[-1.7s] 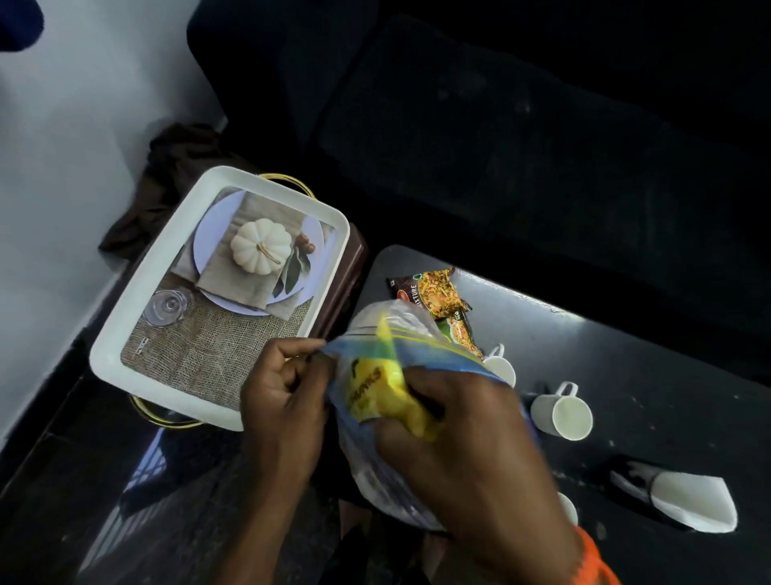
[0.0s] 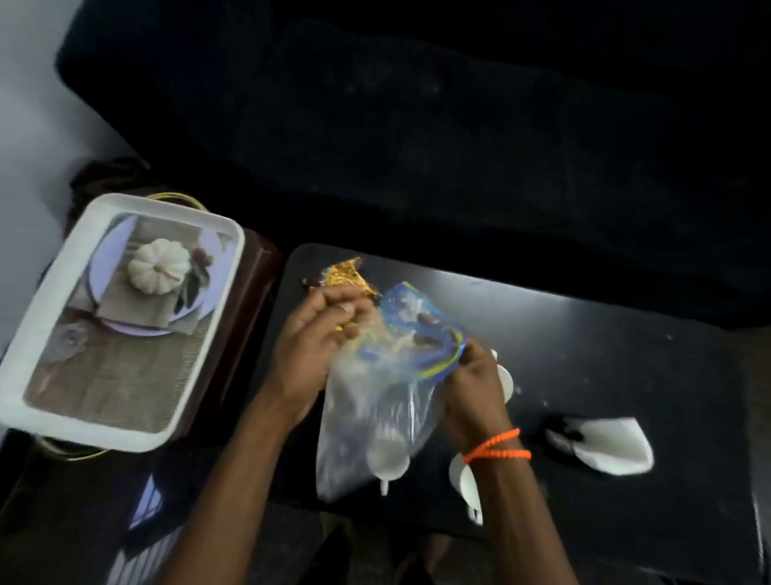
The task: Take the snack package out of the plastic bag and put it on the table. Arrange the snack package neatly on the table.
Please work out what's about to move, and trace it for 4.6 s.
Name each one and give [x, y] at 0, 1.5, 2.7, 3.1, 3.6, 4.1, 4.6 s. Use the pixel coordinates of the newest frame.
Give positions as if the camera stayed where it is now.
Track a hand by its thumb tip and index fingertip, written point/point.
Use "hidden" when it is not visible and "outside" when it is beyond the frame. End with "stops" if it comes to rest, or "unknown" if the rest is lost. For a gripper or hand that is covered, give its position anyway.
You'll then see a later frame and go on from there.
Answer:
clear plastic bag with blue top: [381, 384] outside [741, 571] [741, 571] hidden hidden hidden
yellow soya chunks packet: hidden hidden hidden [320, 324] [320, 324] [313, 339] [452, 290]
left hand: [350, 312]/[363, 298] outside outside outside [391, 265]/[399, 254] [295, 352]/[295, 349] [429, 293]/[422, 284]
right hand: [419, 346]/[415, 321] outside outside outside [403, 290]/[410, 265] [318, 338]/[330, 306] [463, 293]/[462, 281]

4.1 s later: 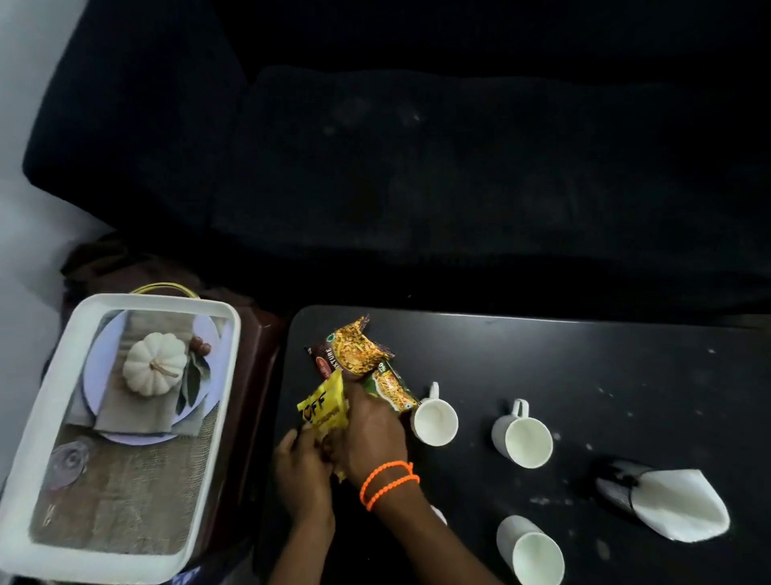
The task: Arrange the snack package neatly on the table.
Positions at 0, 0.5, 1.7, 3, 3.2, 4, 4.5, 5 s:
yellow soya chunks packet: [328, 416] [471, 351] [483, 356] [483, 356] [483, 356] [483, 356] [483, 356] [474, 354]
brown snack mixture packet: [349, 350] [349, 350] [348, 350] [588, 355] [582, 359] [585, 367] stops
green snack packet: [389, 388] [389, 388] [389, 388] [389, 388] [389, 388] [389, 388] [381, 402] [373, 365]
left hand: [311, 432]/[311, 426] [446, 359]/[437, 350] [346, 367]/[329, 355] [564, 353]/[559, 326] [570, 365]/[586, 322] [540, 330]/[551, 302] [359, 444]/[382, 387] [390, 382]/[390, 334]
right hand: [333, 422]/[342, 381] [483, 353]/[481, 339] [380, 352]/[394, 332] [581, 372]/[607, 340] [580, 386]/[589, 340] [581, 370]/[611, 330] [400, 396]/[400, 367] [470, 369]/[464, 331]

